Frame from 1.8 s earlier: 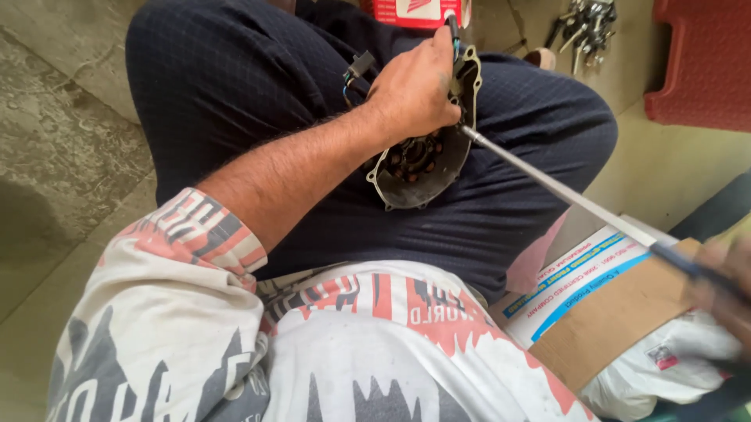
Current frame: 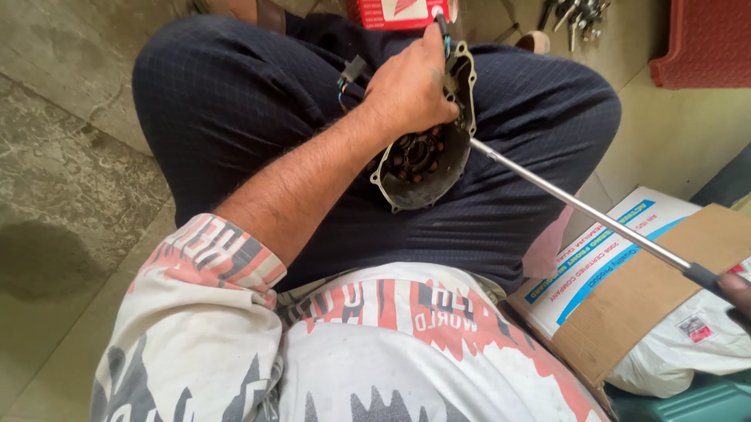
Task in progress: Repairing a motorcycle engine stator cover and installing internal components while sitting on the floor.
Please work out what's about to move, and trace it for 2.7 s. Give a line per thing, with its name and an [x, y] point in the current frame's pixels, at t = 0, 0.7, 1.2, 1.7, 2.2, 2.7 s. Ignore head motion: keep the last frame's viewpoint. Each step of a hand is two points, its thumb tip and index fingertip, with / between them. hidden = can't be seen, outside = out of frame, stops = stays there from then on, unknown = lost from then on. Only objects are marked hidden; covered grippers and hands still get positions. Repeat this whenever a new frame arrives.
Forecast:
long T-handle socket wrench: hidden [594, 192] [591, 211] [590, 214] [594, 212] [596, 208]
left hand: [448, 110]/[431, 32] [439, 111]/[424, 30] [444, 119]/[436, 70] [449, 118]/[440, 61] [448, 117]/[437, 57] [444, 110]/[432, 41]

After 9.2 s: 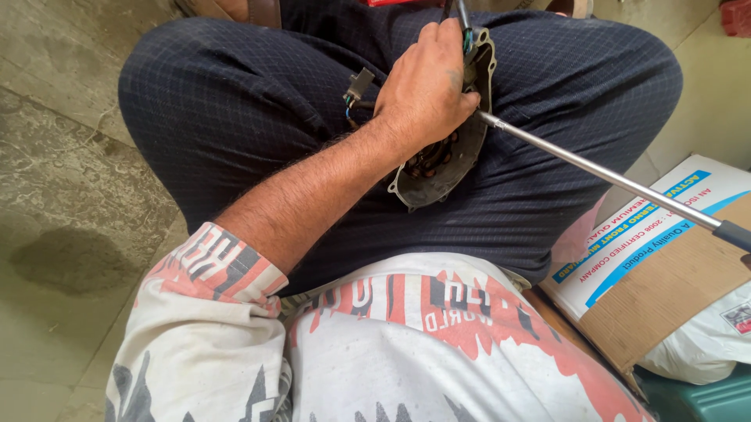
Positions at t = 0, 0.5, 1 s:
long T-handle socket wrench: [623, 187] [620, 195] [620, 204]

